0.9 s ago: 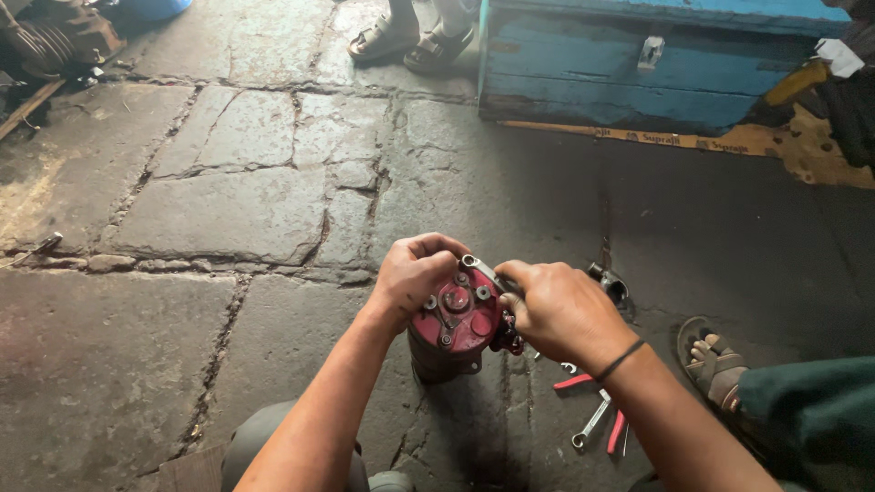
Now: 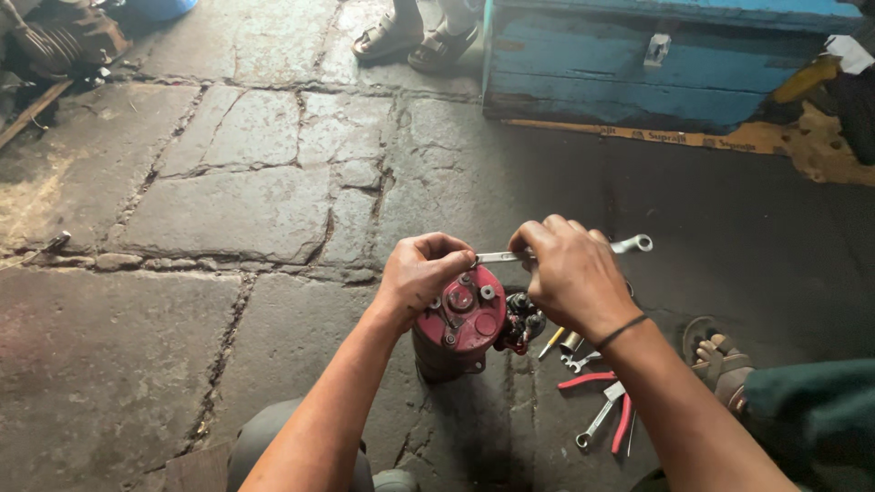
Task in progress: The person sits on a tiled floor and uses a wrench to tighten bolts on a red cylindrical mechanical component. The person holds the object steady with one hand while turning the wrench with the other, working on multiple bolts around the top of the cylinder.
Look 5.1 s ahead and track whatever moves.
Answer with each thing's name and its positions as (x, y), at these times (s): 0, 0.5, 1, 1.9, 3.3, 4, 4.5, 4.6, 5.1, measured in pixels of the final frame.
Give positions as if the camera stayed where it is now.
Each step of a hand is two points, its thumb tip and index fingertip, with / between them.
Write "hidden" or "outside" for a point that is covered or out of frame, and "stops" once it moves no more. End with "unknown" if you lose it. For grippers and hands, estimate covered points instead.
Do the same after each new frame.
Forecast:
silver double-ended ring wrench: (558, 251) (558, 285) (553, 242) (552, 262) (533, 302) (554, 243) (548, 232) (551, 230) (551, 259)
right hand: (534, 258)/(521, 251) (512, 287)/(517, 266) (519, 252)/(515, 246) (521, 259)/(513, 239) (496, 285)/(482, 266) (527, 252)/(516, 243) (523, 253)/(509, 242) (529, 244)/(512, 238) (517, 268)/(505, 256)

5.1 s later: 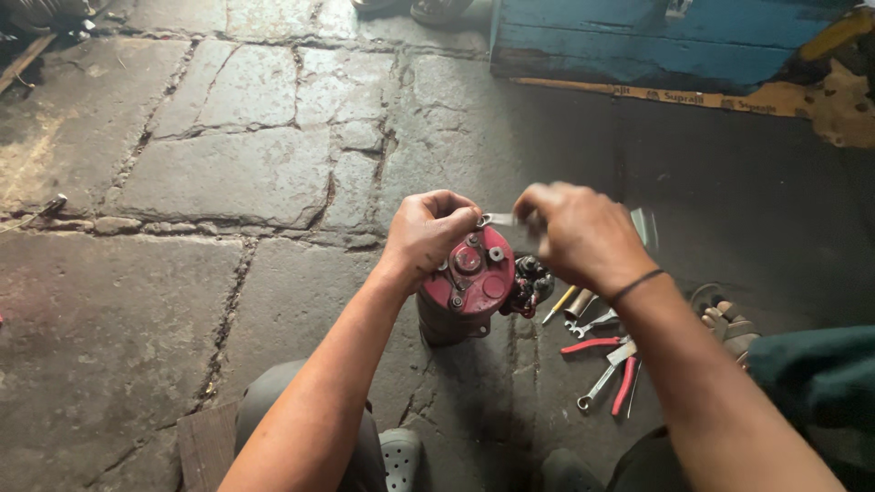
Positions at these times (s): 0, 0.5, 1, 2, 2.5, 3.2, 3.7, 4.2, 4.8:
silver double-ended ring wrench: (566, 223) (564, 234) (562, 257) (568, 252) (558, 236) (557, 248) (546, 241) (537, 245) (543, 233)
left hand: (476, 211)/(479, 215) (471, 234)/(482, 225) (476, 230)/(477, 223) (476, 227)/(481, 219) (476, 231)/(489, 220) (484, 235)/(485, 226) (452, 193)/(438, 199) (434, 191)/(426, 190) (436, 193)/(430, 193)
right hand: (531, 231)/(518, 219) (534, 232)/(523, 217) (537, 253)/(529, 238) (538, 250)/(534, 232) (532, 227)/(529, 220) (528, 237)/(528, 229) (518, 237)/(515, 235) (494, 237)/(486, 227) (501, 226)/(495, 217)

